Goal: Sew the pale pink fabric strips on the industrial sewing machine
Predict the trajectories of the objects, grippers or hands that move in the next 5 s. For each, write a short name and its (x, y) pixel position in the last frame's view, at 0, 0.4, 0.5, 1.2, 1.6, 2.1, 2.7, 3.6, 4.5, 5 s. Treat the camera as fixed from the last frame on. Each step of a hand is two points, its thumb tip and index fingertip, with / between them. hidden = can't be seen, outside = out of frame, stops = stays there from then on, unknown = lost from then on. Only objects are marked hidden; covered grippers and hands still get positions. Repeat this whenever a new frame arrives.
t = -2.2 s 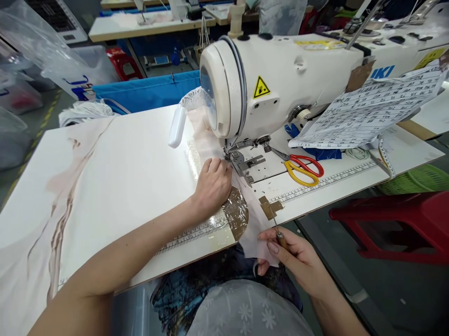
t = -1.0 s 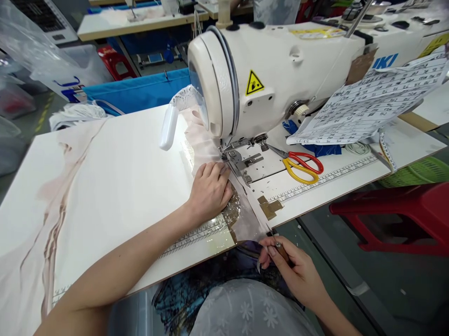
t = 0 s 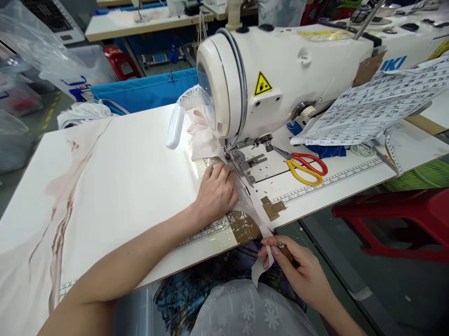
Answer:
wooden-handled awl: (284, 250) (326, 275) (311, 271) (246, 181) (243, 175) (242, 176) (263, 202) (297, 274) (287, 237) (281, 224)
pale pink fabric piece: (247, 201) (264, 241) (255, 239) (244, 201) (241, 197) (241, 197) (248, 196) (261, 218) (259, 228) (256, 227)
left hand: (235, 186)/(236, 174) (228, 170)/(231, 169) (228, 167)/(229, 168) (229, 163)/(226, 169) (230, 163)/(226, 167) (229, 163)/(225, 167) (228, 170)/(234, 171) (231, 182)/(237, 173) (226, 176)/(236, 170) (224, 172)/(236, 171)
right hand: (273, 247)/(262, 246) (296, 269)/(267, 258) (289, 272)/(259, 259) (252, 186)/(244, 180) (247, 184)/(242, 178) (247, 184)/(242, 178) (267, 205)/(256, 201) (293, 275)/(279, 267) (274, 236)/(264, 237) (269, 224)/(259, 224)

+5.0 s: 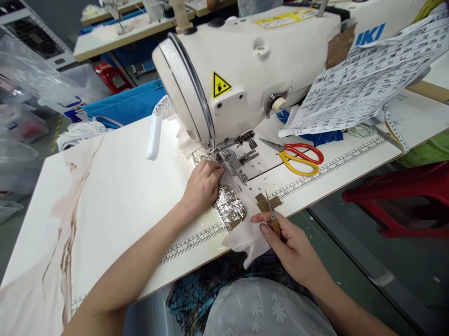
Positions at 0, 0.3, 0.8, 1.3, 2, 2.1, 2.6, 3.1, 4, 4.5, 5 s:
wooden-handled awl: (274, 222) (264, 215) (267, 214) (259, 205) (249, 208) (246, 214) (254, 202) (241, 182) (237, 179) stops
pale pink fabric piece: (250, 227) (239, 234) (247, 222) (241, 216) (231, 213) (229, 213) (230, 204) (228, 199) (226, 197) stops
left hand: (214, 175)/(227, 172) (213, 175)/(225, 169) (216, 179)/(228, 175) (217, 181)/(228, 174) (217, 179)/(223, 167) (219, 177)/(224, 168) (216, 167)/(218, 171) (215, 167)/(219, 169) (216, 166)/(217, 169) (212, 169)/(216, 168) (211, 168)/(214, 168)
right hand: (261, 224)/(253, 224) (251, 219)/(242, 220) (262, 217)/(252, 212) (255, 206)/(245, 200) (245, 209)/(233, 202) (240, 216)/(227, 209) (249, 204)/(244, 198) (243, 185)/(237, 178) (241, 184)/(236, 179) stops

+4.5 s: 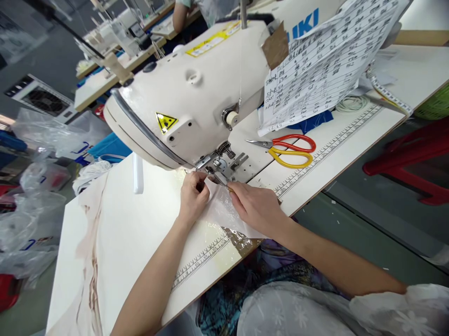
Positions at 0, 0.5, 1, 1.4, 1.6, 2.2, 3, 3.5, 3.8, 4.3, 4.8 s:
wooden-handled awl: (228, 188) (229, 188) (253, 211) (271, 236) (270, 238) (263, 229) (253, 220) (246, 215) (240, 209) (245, 216) (273, 212)
pale pink fabric piece: (222, 208) (222, 209) (236, 220) (243, 227) (241, 227) (242, 225) (241, 223) (235, 217) (230, 213) (230, 209) (194, 180)
left hand: (205, 183)/(209, 182) (204, 183)/(206, 183) (208, 189)/(218, 185) (218, 194)/(222, 185) (219, 199)/(222, 184) (220, 198)/(221, 181) (226, 205)/(224, 186) (223, 202)/(222, 184) (215, 197)/(217, 180) (223, 201)/(225, 187) (228, 203)/(225, 188)
right hand: (232, 192)/(228, 187) (232, 193)/(229, 188) (253, 212)/(248, 209) (280, 239)/(266, 234) (277, 240)/(261, 232) (269, 233)/(256, 224) (261, 224)/(249, 216) (253, 220)/(243, 211) (246, 215)/(237, 207) (248, 221)/(240, 213) (270, 217)/(263, 208)

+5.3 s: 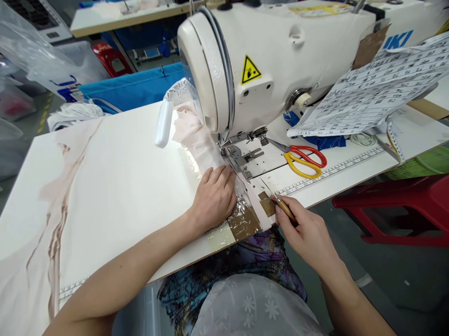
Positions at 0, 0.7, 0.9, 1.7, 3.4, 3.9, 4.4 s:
wooden-handled awl: (282, 205) (282, 206) (282, 206) (232, 186) (270, 188) (256, 197) (238, 209)
pale pink fabric piece: (201, 146) (195, 136) (194, 133) (192, 132) (183, 121) (187, 122) (187, 122)
pale pink fabric piece: hidden hidden hidden hidden (28, 259) (12, 251) (34, 262)
left hand: (234, 189)/(235, 173) (234, 188)/(235, 173) (233, 185)/(233, 170) (225, 179)/(229, 168) (177, 136)/(172, 125) (19, 287)/(26, 277) (62, 270)/(84, 255)
right hand: (279, 209)/(273, 200) (277, 209)/(272, 200) (276, 208)/(271, 196) (236, 190)/(230, 180) (266, 194)/(268, 177) unknown

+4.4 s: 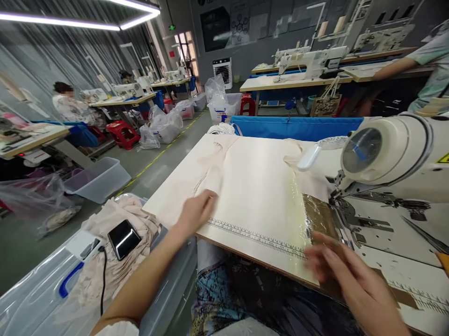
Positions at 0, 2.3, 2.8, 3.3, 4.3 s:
wooden-handled awl: (349, 254) hidden hidden outside outside
pale pink fabric piece: (200, 187) (349, 294) (347, 292) (352, 278) (362, 264)
left hand: (211, 199)/(215, 200) (341, 234)/(336, 212) (340, 229)/(337, 211) (342, 234)/(340, 222) (346, 236)/(339, 222)

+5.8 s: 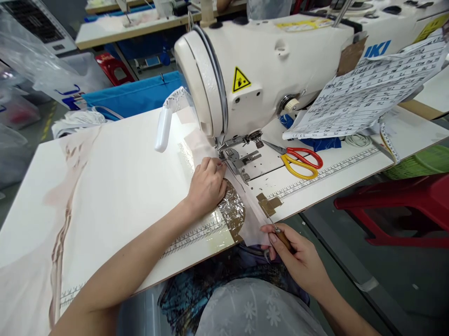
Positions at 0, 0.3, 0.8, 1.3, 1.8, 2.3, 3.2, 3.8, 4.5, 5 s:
wooden-handled awl: (282, 237) (284, 240) (281, 239) (278, 239) (297, 276) (258, 192) (237, 178) (237, 175) (306, 261) (296, 261)
pale pink fabric piece: (249, 213) (248, 210) (244, 206) (244, 201) (255, 243) (242, 197) (233, 196) (233, 195) (262, 217) (260, 217)
left hand: (221, 175)/(226, 168) (224, 181)/(227, 167) (229, 186)/(231, 174) (229, 184)/(230, 172) (219, 168)/(224, 169) (223, 165)/(221, 168) (222, 164)/(221, 165) (218, 164)/(221, 166) (224, 175)/(230, 171) (224, 181)/(231, 171)
right hand: (271, 234)/(261, 232) (274, 238)/(265, 239) (271, 236)/(262, 238) (268, 237)/(259, 239) (279, 270)/(256, 268) (258, 196)/(251, 187) (241, 182)/(235, 175) (241, 181)/(236, 176) (297, 259)/(281, 246) (288, 262)/(274, 255)

